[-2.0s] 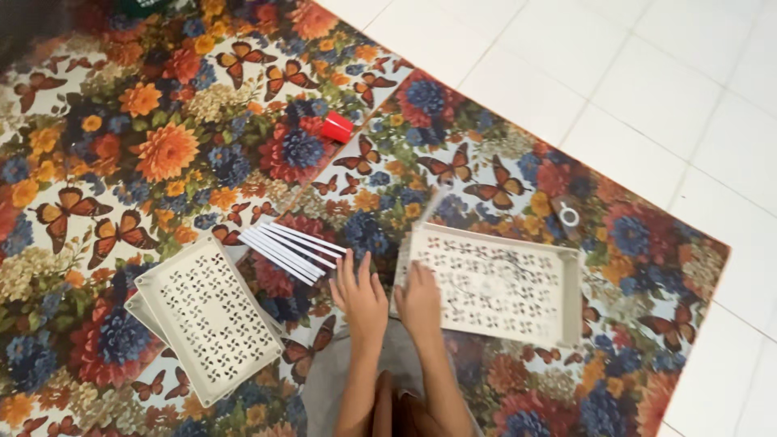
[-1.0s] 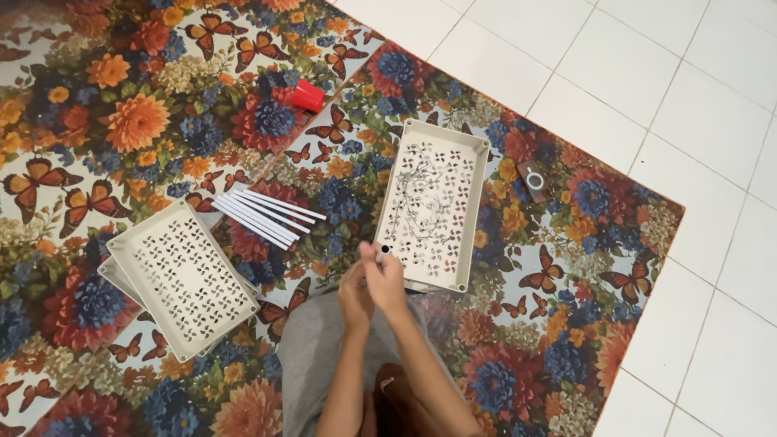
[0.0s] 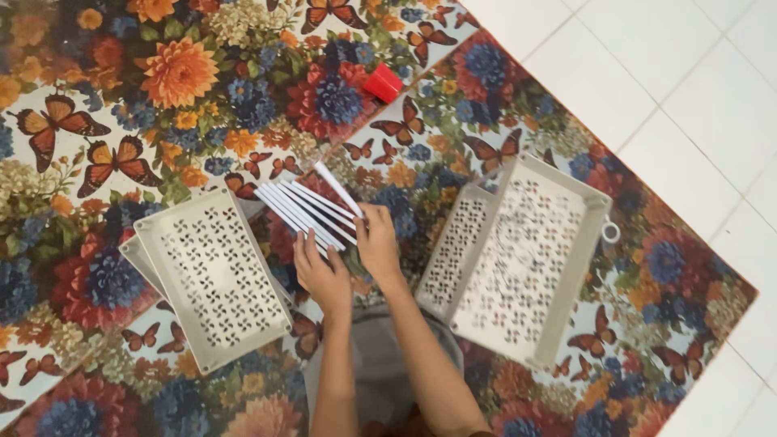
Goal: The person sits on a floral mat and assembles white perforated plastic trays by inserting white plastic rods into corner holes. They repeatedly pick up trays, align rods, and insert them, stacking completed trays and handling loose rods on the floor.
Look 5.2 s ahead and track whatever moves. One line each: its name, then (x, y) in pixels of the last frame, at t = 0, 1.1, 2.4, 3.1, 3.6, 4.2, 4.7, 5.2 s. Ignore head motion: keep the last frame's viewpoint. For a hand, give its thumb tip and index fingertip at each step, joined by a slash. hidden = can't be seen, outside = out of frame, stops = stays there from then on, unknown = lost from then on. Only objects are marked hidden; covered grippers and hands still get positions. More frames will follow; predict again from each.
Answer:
white perforated tray with black scribble: (529, 261) (529, 261) (562, 267) (556, 271) (564, 277) (577, 283) (589, 297) (581, 308)
plain white perforated tray: (455, 252) (455, 252) (492, 336) (456, 325) (494, 350) (524, 355) (502, 290) (585, 385)
white plastic rod: (339, 189) (353, 200) stops
left hand: (332, 247)/(311, 231) (387, 244)/(377, 222) (459, 315)/(459, 298) (535, 363)/(543, 348) (538, 372)/(551, 367) (500, 340)/(497, 337) (534, 384)/(534, 375) (545, 395)/(535, 375)
right hand: (360, 217)/(360, 204) (409, 244)/(416, 227) (559, 351)/(547, 334) (520, 334)/(511, 320) (520, 348)/(505, 332) (465, 348)/(480, 334) (508, 367)/(498, 343) (507, 364)/(501, 371)

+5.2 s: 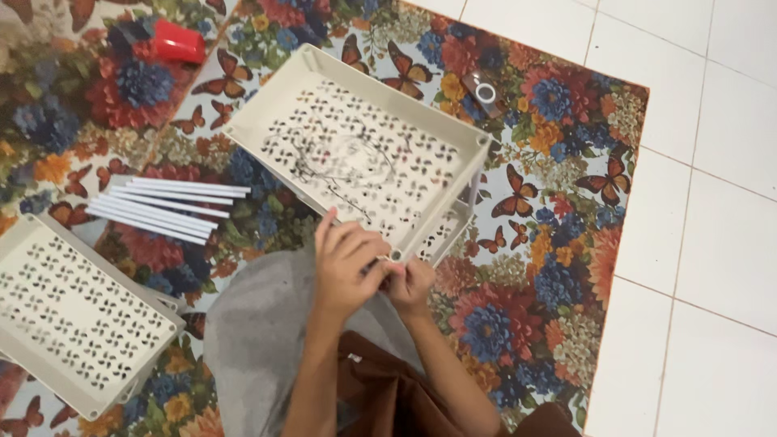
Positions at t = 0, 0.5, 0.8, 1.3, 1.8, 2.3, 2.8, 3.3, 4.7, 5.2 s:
white perforated tray with black scribble: (358, 155) (348, 155) (336, 151) (304, 196) (320, 188) (363, 167) (351, 148) (422, 149) (313, 158) (312, 158)
plain white perforated tray: (439, 235) (404, 259) (394, 259) (413, 206) (418, 200) (428, 212) (417, 198) (412, 238) (367, 234) (343, 232)
white plastic rod: (475, 194) (466, 195) (452, 210) (427, 256) (430, 270) hidden hidden hidden (246, 237) (237, 220)
white plastic rod: hidden hidden hidden (354, 101) (379, 96) (447, 111) (451, 105) (522, 194) hidden hidden
left hand: (401, 264)/(385, 251) (372, 250)/(357, 244) (339, 255)/(339, 247) (371, 237)/(355, 272) (382, 252)/(359, 287) (405, 275)/(371, 283) (368, 248)/(359, 238) (325, 240)/(333, 225) (396, 232)/(405, 207) (383, 241)/(398, 228)
right hand: (390, 260)/(398, 271) (420, 251)/(406, 230) (465, 202)/(452, 194) (388, 251)/(396, 250) (394, 267)/(407, 270) (402, 281)/(399, 285) (421, 207)/(403, 194) (425, 194)/(441, 188) (406, 231)/(404, 229) (401, 245)/(387, 243)

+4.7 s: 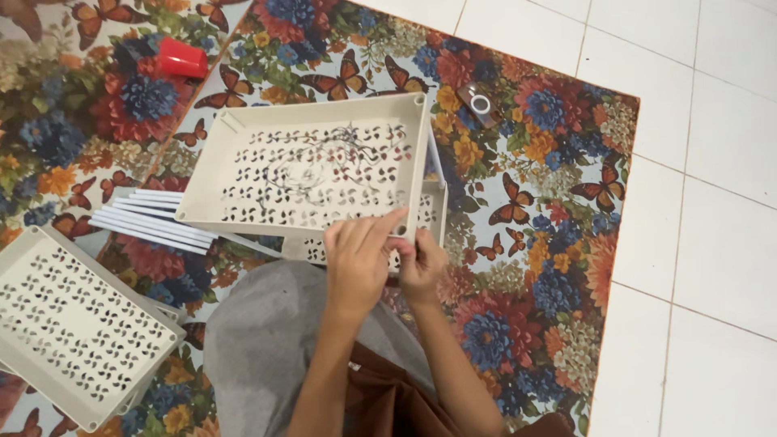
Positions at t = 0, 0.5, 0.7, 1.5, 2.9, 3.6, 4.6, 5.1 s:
white perforated tray with black scribble: (313, 168) (313, 169) (316, 171) (349, 139) (381, 158) (381, 165) (341, 172) (324, 161)
plain white perforated tray: (364, 240) (342, 240) (324, 242) (372, 249) (394, 265) (374, 237) (329, 243) (325, 243)
white plastic rod: (249, 243) (241, 228) (240, 218) hidden hidden hidden hidden hidden
white plastic rod: (435, 152) (435, 167) hidden hidden hidden hidden (251, 241) (246, 234)
left hand: (391, 237)/(399, 212) (380, 246)/(394, 233) (381, 260)/(396, 247) (352, 243)/(341, 223) (398, 260)/(387, 255) (320, 246)/(321, 244) (411, 238)/(399, 223) (424, 223)/(412, 223)
right hand: (403, 237)/(401, 237) (399, 253)/(385, 252) (439, 242)/(392, 244) (407, 232)/(405, 219) (424, 191)/(429, 186) (418, 203)/(416, 204) (446, 236)/(448, 223) (425, 226)/(418, 229)

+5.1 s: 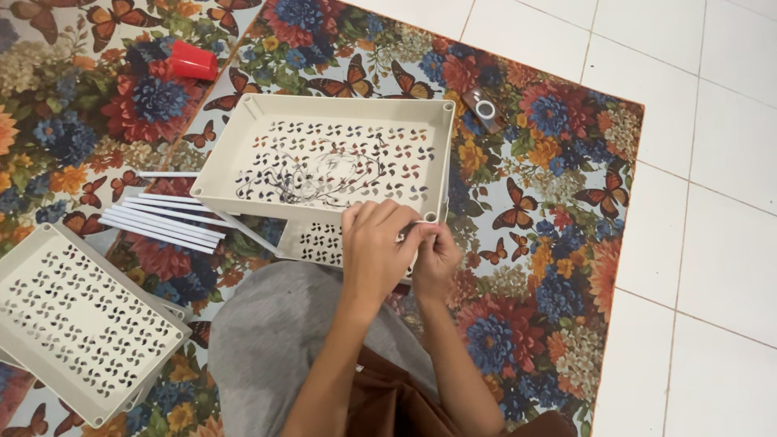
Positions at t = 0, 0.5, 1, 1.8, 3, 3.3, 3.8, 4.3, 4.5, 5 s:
white perforated tray with black scribble: (328, 160) (326, 174) (368, 171) (350, 148) (388, 159) (392, 160) (363, 158) (345, 171) (343, 167) (336, 164)
plain white perforated tray: (328, 243) (324, 247) (313, 208) hidden hidden (417, 224) (367, 229) (342, 242) (339, 240) (328, 231)
left hand: (427, 225)/(415, 224) (416, 253)/(393, 254) (399, 251)/(380, 257) (404, 237)/(392, 236) (360, 240)/(306, 217) (343, 243)/(309, 214) (272, 203)/(240, 195) (390, 224)/(379, 217) (388, 222)/(383, 213) (358, 234)/(362, 220)
right hand: (427, 227)/(420, 230) (466, 249)/(410, 239) (453, 228)/(456, 220) (446, 225)/(438, 211) (416, 215)/(426, 207) (416, 215)/(430, 210) (454, 199)/(463, 200) (452, 241)/(454, 230) (448, 233)/(443, 218) (477, 238)/(455, 227)

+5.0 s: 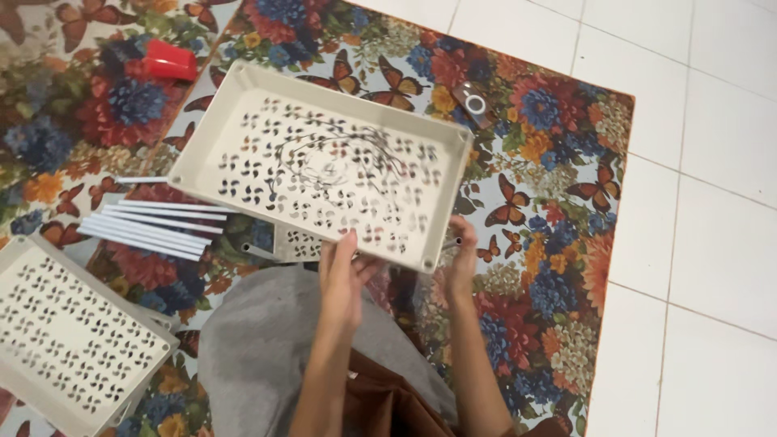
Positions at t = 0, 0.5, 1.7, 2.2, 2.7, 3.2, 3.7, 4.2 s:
white perforated tray with black scribble: (323, 165) (162, 282) (56, 368) (65, 363) stops
plain white perforated tray: (310, 246) (310, 246) (310, 246) (310, 246) (370, 201) (380, 196) (383, 194) (388, 195)
white plastic rod: (259, 251) (259, 251) (259, 251) (259, 251) (308, 218) (331, 227) (322, 206) (277, 180)
left hand: (348, 238)/(352, 223) (162, 386)/(176, 354) (83, 429)/(67, 426) (159, 342)/(120, 338) (310, 242)/(303, 225) (312, 230)/(315, 225) (317, 237)/(313, 222) (280, 251)/(268, 226)
right hand: (471, 237)/(449, 225) (333, 298)/(323, 267) (174, 340)/(165, 320) (274, 251)/(291, 241) (304, 219)/(305, 219) (321, 221)/(317, 235) (307, 198)/(315, 222) (277, 214)/(283, 200)

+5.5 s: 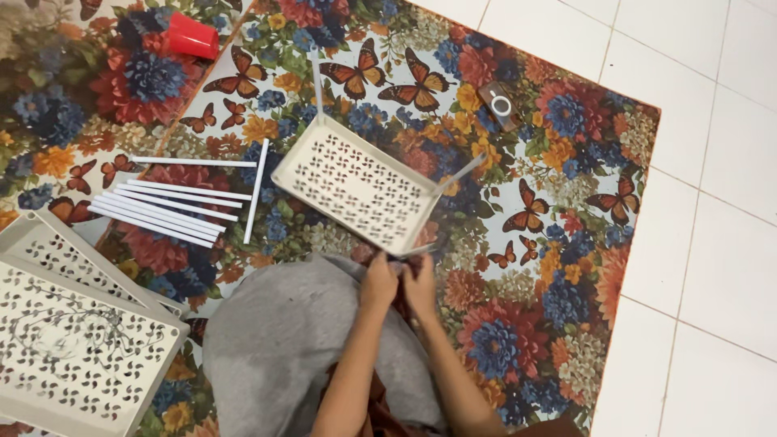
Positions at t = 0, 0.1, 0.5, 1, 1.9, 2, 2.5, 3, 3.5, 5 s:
plain white perforated tray: (356, 185) (352, 185) (362, 195) (378, 191) (388, 193) (388, 193) (382, 189) (397, 196) (394, 203) (408, 186)
white plastic rod: (416, 251) (400, 257) (402, 276) (430, 208) (276, 198) stops
white plastic rod: (460, 175) (453, 189) (464, 211) (478, 220) (491, 218) (491, 218) (476, 218) (458, 261) (454, 272) (387, 197)
white plastic rod: (317, 83) (326, 76) (346, 92) (386, 80) (395, 81) (395, 81) (385, 82) (452, 101) (454, 111) (492, 118)
left hand: (392, 263)/(385, 253) (377, 253)/(370, 248) (379, 260)/(366, 247) (371, 242)/(351, 227) (276, 246)/(261, 226) (291, 240)/(280, 220) (406, 272)/(408, 265) (395, 268)/(395, 261) (416, 279)/(418, 276) (343, 238)/(343, 221)
right hand: (405, 262)/(413, 250) (393, 269)/(401, 249) (383, 259)/(376, 271) (417, 206)/(409, 218) (292, 210)/(297, 207) (319, 215)/(316, 211) (423, 259)/(421, 247) (402, 271)/(401, 259) (431, 257)/(432, 269) (385, 189)/(387, 189)

